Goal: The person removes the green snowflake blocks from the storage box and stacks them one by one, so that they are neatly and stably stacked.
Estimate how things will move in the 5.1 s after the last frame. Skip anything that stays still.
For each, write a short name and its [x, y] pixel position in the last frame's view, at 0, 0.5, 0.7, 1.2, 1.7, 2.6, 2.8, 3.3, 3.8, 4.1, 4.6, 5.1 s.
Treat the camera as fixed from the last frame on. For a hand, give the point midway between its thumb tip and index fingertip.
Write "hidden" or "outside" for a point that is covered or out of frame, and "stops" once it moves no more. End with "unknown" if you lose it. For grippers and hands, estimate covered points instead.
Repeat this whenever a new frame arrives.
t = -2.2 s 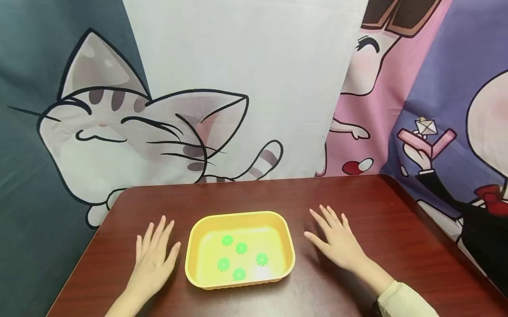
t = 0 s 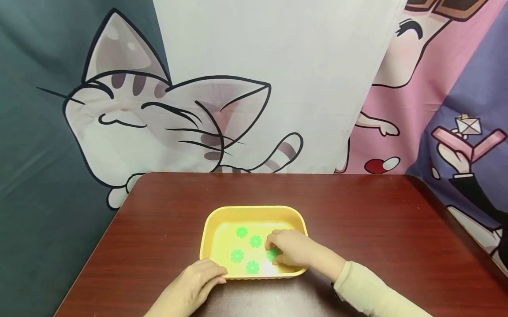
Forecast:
green snowflake block: [272, 254] [270, 258] [270, 259] [268, 258] [284, 235] [333, 240] [333, 244] [331, 252] stops
right hand: [270, 259] [266, 264] [266, 263] [267, 262] [282, 238] [331, 243] [331, 247] [328, 255] [329, 256] [328, 256] [326, 244] [301, 220]

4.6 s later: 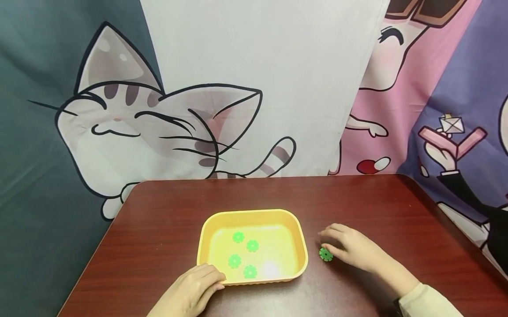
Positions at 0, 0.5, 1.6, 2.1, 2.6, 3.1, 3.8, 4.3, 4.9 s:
green snowflake block: [252, 246] [252, 246] [252, 246] [252, 246] [252, 246] [252, 248] [260, 236] [290, 224] [322, 239]
right hand: [321, 245] [296, 222] [248, 253] [250, 250] [250, 250] [251, 252] [258, 241] [289, 230] [322, 246]

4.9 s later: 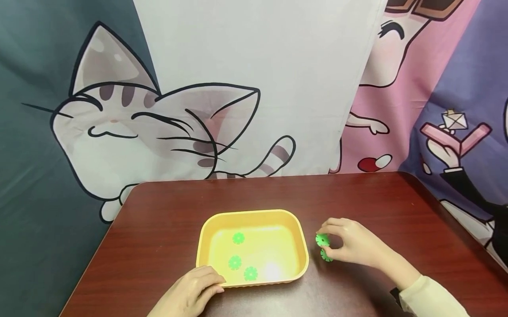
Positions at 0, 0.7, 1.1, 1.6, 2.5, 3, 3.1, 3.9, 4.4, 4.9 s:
green snowflake block: [322, 240] [327, 254] stops
right hand: [322, 246] [327, 257] [326, 256] [324, 256] [324, 255] [320, 246] [316, 242] [255, 235] [233, 268] [228, 268]

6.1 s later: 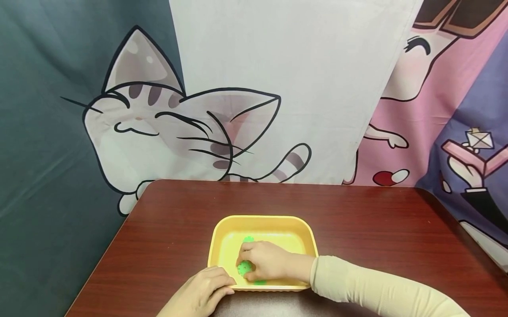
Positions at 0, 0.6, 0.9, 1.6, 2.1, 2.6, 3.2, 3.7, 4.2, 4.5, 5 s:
green snowflake block: [245, 268] [247, 270] [251, 260] [299, 232] [328, 242] [342, 259] stops
right hand: [241, 274] [242, 275] [249, 265] [297, 237] [324, 247] [338, 263] stops

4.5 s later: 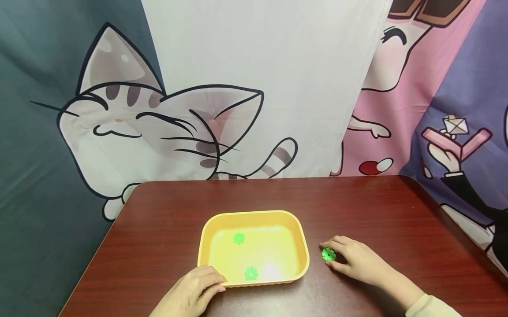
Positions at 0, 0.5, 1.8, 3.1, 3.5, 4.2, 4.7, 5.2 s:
right hand: [324, 256] [325, 256] [256, 267] [247, 277] stops

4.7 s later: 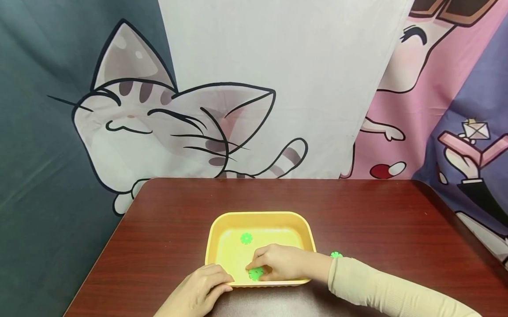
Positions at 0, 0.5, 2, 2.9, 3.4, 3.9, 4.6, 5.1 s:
green snowflake block: [256, 273] [257, 273] [341, 254] [339, 257] stops
right hand: [252, 278] [254, 276] [340, 257] [336, 259] [336, 260] [338, 258] [308, 228] [260, 234]

